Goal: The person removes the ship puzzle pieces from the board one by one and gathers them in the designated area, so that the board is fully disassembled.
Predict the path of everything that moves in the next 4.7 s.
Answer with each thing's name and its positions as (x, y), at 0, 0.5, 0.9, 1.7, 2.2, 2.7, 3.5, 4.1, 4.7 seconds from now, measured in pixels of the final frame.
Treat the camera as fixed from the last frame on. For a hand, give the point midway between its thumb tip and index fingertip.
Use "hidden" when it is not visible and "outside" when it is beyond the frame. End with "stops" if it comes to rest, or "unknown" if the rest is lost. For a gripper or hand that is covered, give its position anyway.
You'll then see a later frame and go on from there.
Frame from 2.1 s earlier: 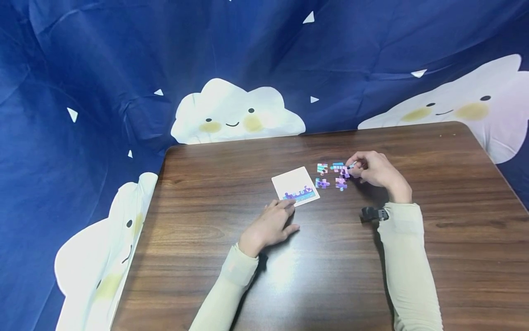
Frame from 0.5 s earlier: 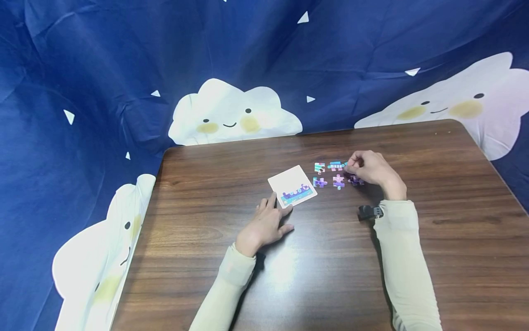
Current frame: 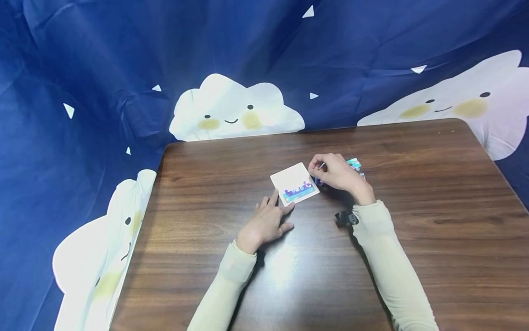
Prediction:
blue and violet corner puzzle piece: (289, 195) (289, 195) (289, 194) (290, 195) (289, 195) (289, 194) (290, 194) (300, 186) (321, 183)
right hand: (318, 171) (298, 183) (296, 186) (296, 188) (296, 188) (296, 188) (297, 190) (308, 180) (330, 180)

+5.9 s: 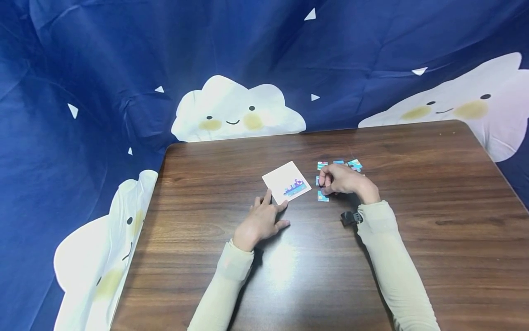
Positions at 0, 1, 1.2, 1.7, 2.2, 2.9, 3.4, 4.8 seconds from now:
blue ship-hull edge puzzle piece: (291, 190) (290, 192) (290, 192) (290, 192) (290, 192) (290, 191) (291, 190) (315, 181)
right hand: (328, 188) (297, 183) (297, 183) (298, 186) (300, 185) (301, 185) (300, 188) (323, 177)

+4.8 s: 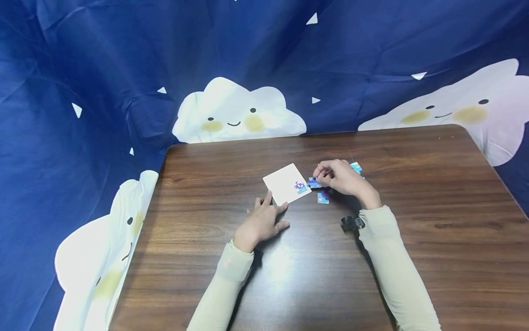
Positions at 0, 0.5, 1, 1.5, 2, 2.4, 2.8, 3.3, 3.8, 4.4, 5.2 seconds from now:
blue ship-hull edge puzzle piece: (316, 183) (333, 191) (342, 199) stops
right hand: (323, 179) (342, 187) (350, 196) (349, 198) (345, 189) (327, 186) (312, 184) (304, 183) stops

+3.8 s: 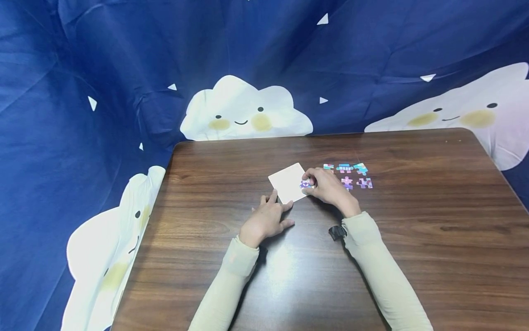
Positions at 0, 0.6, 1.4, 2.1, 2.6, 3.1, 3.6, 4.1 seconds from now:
blue, purple and white corner puzzle piece: (307, 184) (307, 185) (308, 186) (321, 184) (336, 188) (352, 193) (365, 197) (367, 198)
right hand: (309, 185) (309, 186) (311, 184) (325, 178) (340, 182) (358, 186) (370, 191) (374, 193)

